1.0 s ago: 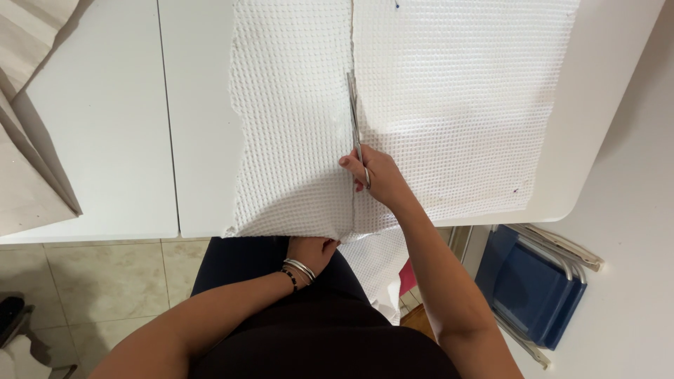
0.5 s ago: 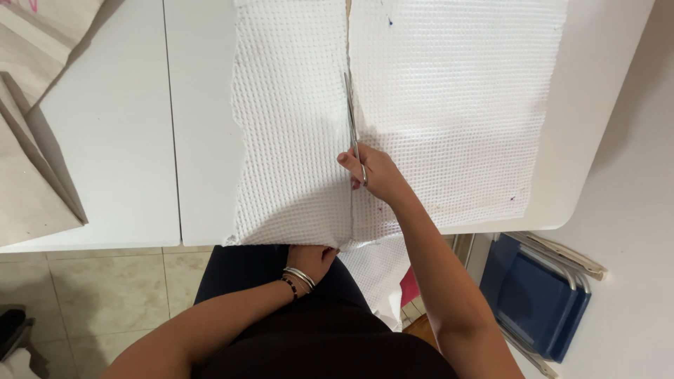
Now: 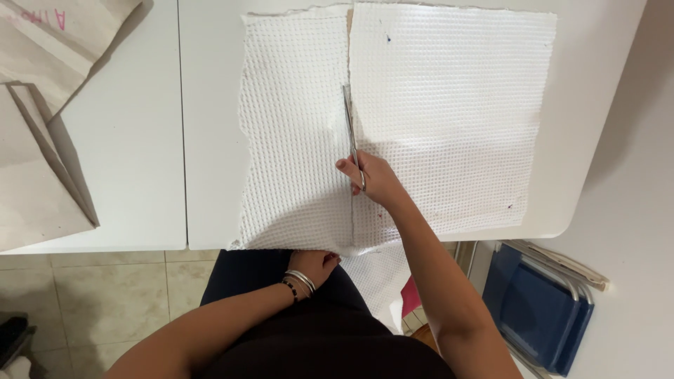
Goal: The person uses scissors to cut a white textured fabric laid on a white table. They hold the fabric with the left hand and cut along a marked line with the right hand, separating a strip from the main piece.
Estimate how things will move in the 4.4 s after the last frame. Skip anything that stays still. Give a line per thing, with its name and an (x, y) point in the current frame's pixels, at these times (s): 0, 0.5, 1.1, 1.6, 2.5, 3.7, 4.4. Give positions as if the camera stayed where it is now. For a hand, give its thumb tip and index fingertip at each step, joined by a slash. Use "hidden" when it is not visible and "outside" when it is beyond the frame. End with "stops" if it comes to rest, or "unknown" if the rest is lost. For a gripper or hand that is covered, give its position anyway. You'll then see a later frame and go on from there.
silver metal scissors: (353, 142) (355, 134) (354, 134) (357, 126) (357, 128) (356, 87) (354, 72)
white waffle-textured fabric: (390, 128) (399, 123) (396, 121) (397, 111) stops
left hand: (340, 253)/(325, 267) (316, 49)/(317, 39) (342, 32)/(334, 27) (343, 26)/(342, 6) (340, 20)/(342, 0) (342, 16)/outside (344, 16)/outside
right hand: (335, 160)/(349, 176) (340, 156)/(351, 170) (343, 160)/(354, 167) (343, 149)/(355, 158) (348, 150)/(357, 160) (339, 110)/(351, 122) (340, 94)/(351, 107)

